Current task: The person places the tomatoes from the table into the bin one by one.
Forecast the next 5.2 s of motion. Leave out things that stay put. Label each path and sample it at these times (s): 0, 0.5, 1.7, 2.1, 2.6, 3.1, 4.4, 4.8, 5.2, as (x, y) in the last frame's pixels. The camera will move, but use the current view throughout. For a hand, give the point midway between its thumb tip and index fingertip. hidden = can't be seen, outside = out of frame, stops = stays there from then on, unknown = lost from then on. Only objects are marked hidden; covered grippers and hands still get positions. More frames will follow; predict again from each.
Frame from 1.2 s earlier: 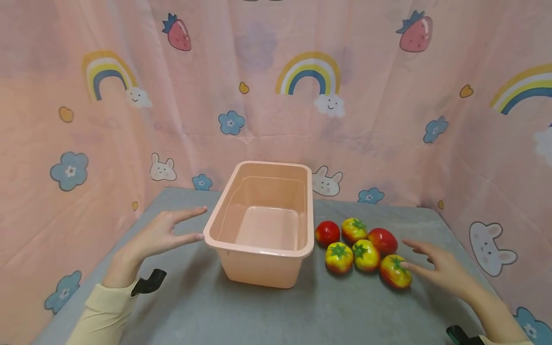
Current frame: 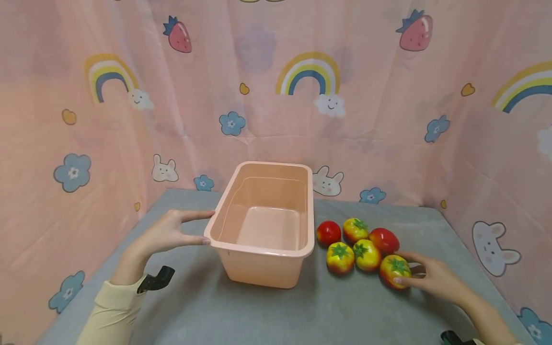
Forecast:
red and yellow tomato: (395, 271) (395, 272) (404, 255) (402, 244) (393, 231) (380, 218) (339, 195) (323, 190) (309, 186)
right hand: (400, 265) (401, 265) (411, 248) (409, 237) (401, 224) (388, 213) (345, 191) (329, 186) (316, 182)

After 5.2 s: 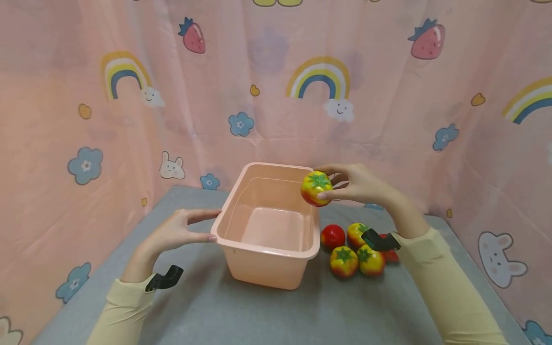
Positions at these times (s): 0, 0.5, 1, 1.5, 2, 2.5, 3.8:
red and yellow tomato: (317, 189) (303, 186) (288, 206) hidden hidden hidden (276, 243)
right hand: (324, 185) (309, 182) (299, 184) (310, 187) (334, 191) (358, 193) (399, 206)

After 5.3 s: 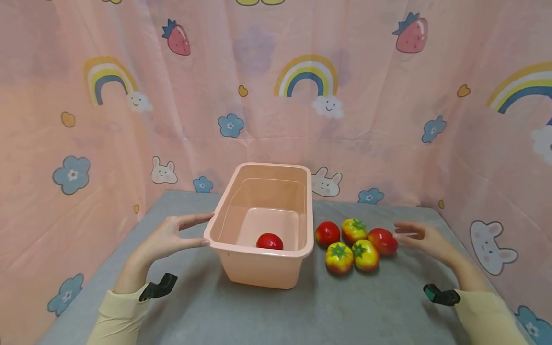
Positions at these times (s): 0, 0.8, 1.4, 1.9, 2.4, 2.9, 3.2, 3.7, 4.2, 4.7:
red and yellow tomato: (383, 241) (381, 241) (381, 240) (384, 239) (389, 235) (392, 231) (390, 226) (383, 216) (373, 205) (365, 199)
right hand: (401, 229) (391, 237) (392, 237) (395, 236) (400, 233) (404, 229) (403, 224) (394, 214) (387, 203) (378, 196)

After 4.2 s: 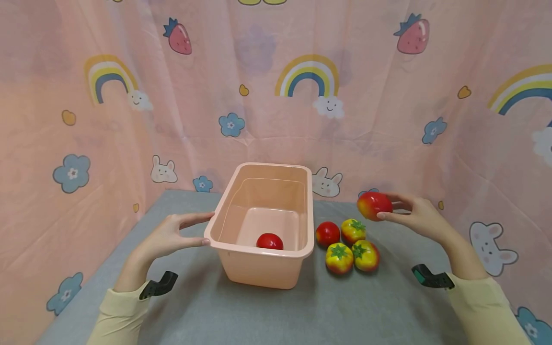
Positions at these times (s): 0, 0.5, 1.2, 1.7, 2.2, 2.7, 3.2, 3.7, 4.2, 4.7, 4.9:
red and yellow tomato: (374, 205) (366, 199) (350, 190) (336, 184) (320, 181) (304, 181) (293, 186) (269, 221) stops
right hand: (387, 204) (379, 197) (361, 189) (347, 184) (331, 181) (315, 181) (304, 184) (302, 185) (317, 186) (336, 190) (342, 194)

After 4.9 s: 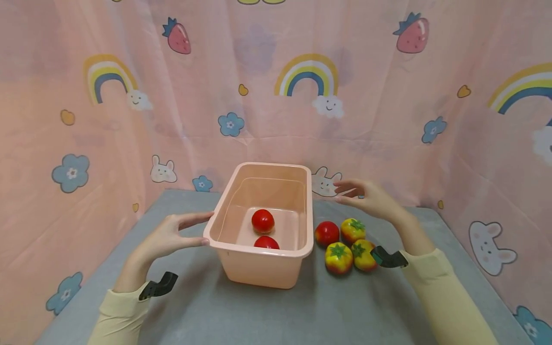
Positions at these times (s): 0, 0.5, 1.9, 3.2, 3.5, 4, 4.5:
right hand: (341, 193) (355, 200) (379, 231) (374, 249) stops

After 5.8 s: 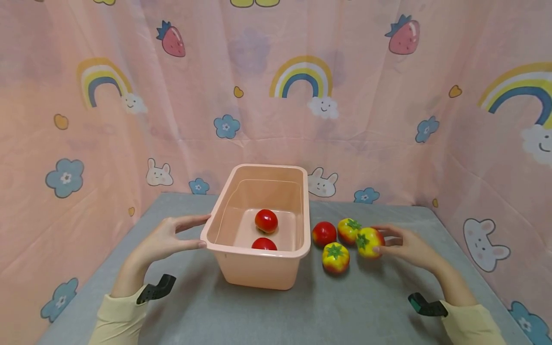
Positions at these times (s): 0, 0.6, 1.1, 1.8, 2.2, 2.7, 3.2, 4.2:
red and yellow tomato: (370, 242) (368, 234) (363, 226) (352, 211) (342, 203) (329, 196) (318, 192) (298, 187)
right hand: (379, 235) (378, 228) (373, 220) (361, 206) (351, 198) (338, 191) (327, 188) (308, 183)

